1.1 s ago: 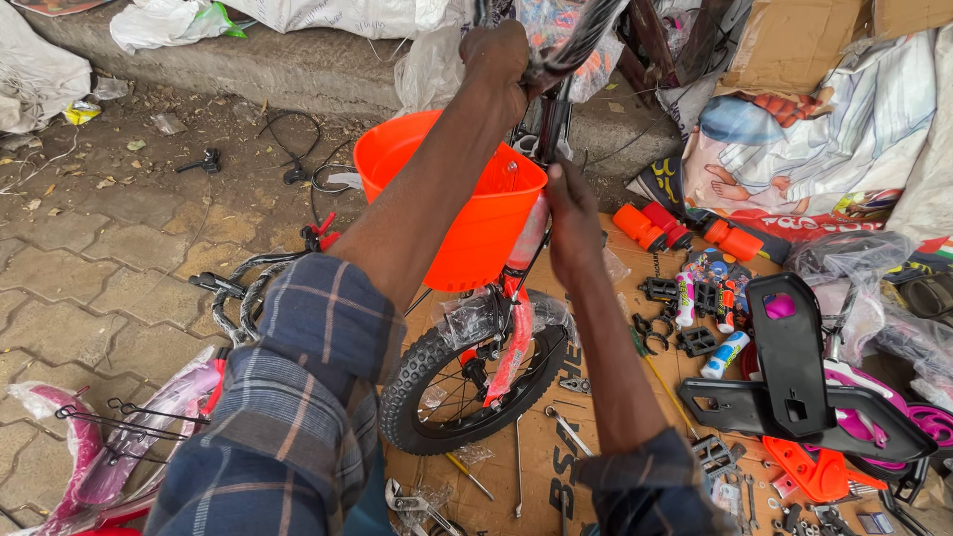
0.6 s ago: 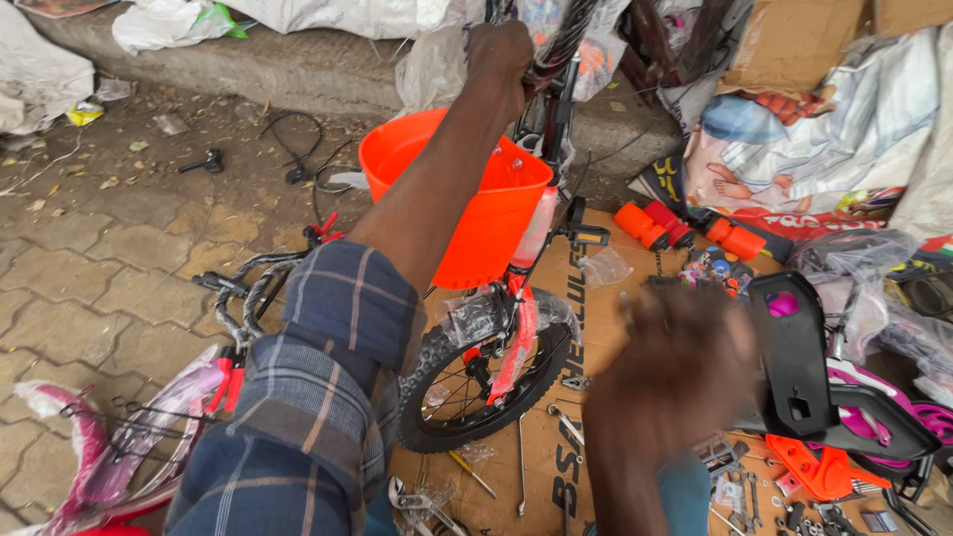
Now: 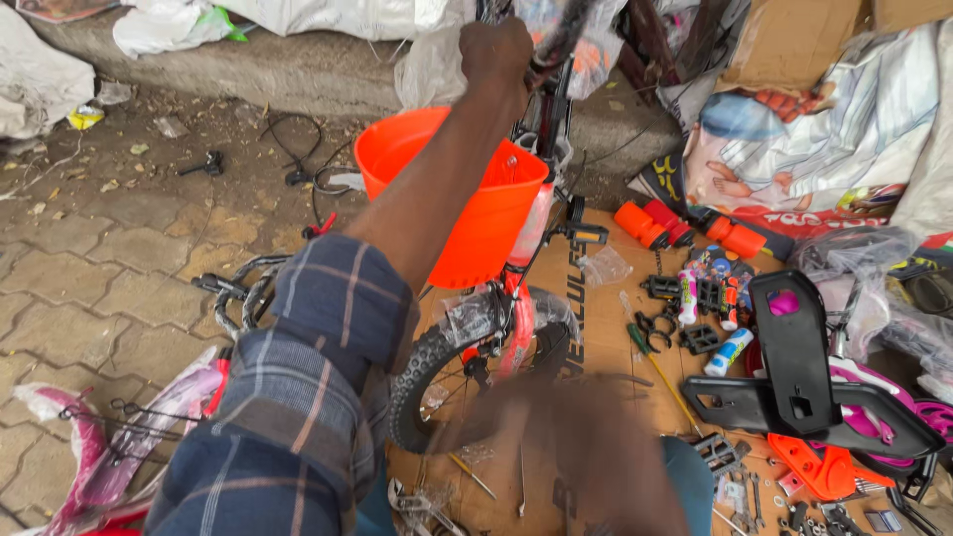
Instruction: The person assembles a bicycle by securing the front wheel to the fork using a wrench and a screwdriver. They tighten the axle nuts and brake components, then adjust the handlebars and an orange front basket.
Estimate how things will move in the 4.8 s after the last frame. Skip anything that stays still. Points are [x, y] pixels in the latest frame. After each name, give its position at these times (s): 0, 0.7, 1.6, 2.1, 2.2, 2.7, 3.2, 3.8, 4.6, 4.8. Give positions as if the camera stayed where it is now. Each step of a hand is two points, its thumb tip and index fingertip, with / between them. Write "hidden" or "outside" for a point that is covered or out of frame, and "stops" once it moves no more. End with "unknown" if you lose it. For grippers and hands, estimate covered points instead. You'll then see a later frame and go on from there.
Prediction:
left hand: [513, 27]/[506, 40] [509, 43]/[477, 55] [517, 39]/[502, 59] [523, 82]/[518, 95] [513, 89]/[505, 93] [523, 53]/[495, 72] [531, 61]/[496, 76] [526, 66]/[483, 83] [535, 63]/[488, 72] [529, 59]/[485, 71]
right hand: [575, 323]/[559, 332] [563, 64]/[547, 62] [565, 65]/[556, 62] [549, 76]/[544, 72] [554, 75]/[543, 75] [561, 77]/[553, 79] [555, 80]/[579, 76] [552, 97]/[580, 77] stops

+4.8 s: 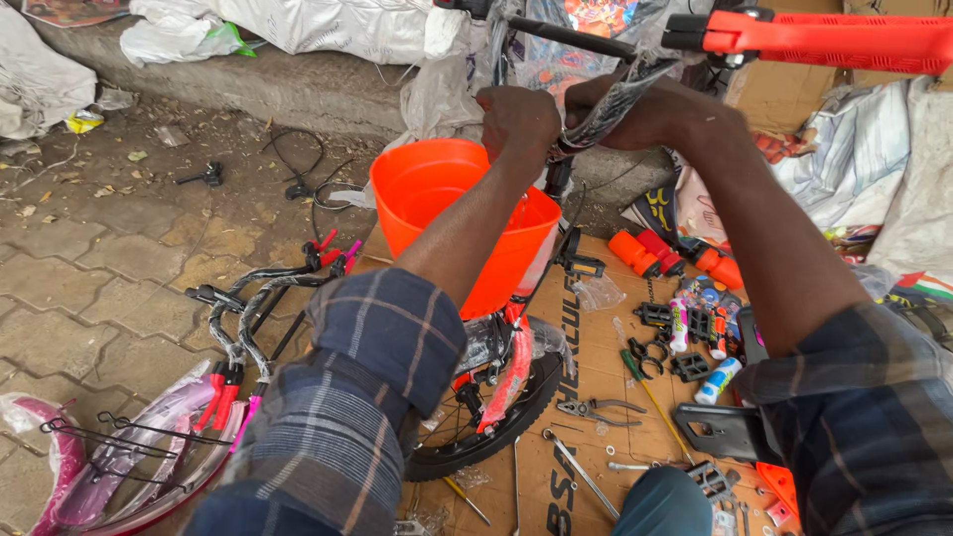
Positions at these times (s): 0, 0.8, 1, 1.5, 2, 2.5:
right hand: [566, 132]/[585, 116] [565, 133]/[586, 115] [572, 140]/[588, 122] [559, 145]/[571, 121] [615, 155]/[631, 130] [567, 139]/[575, 123]

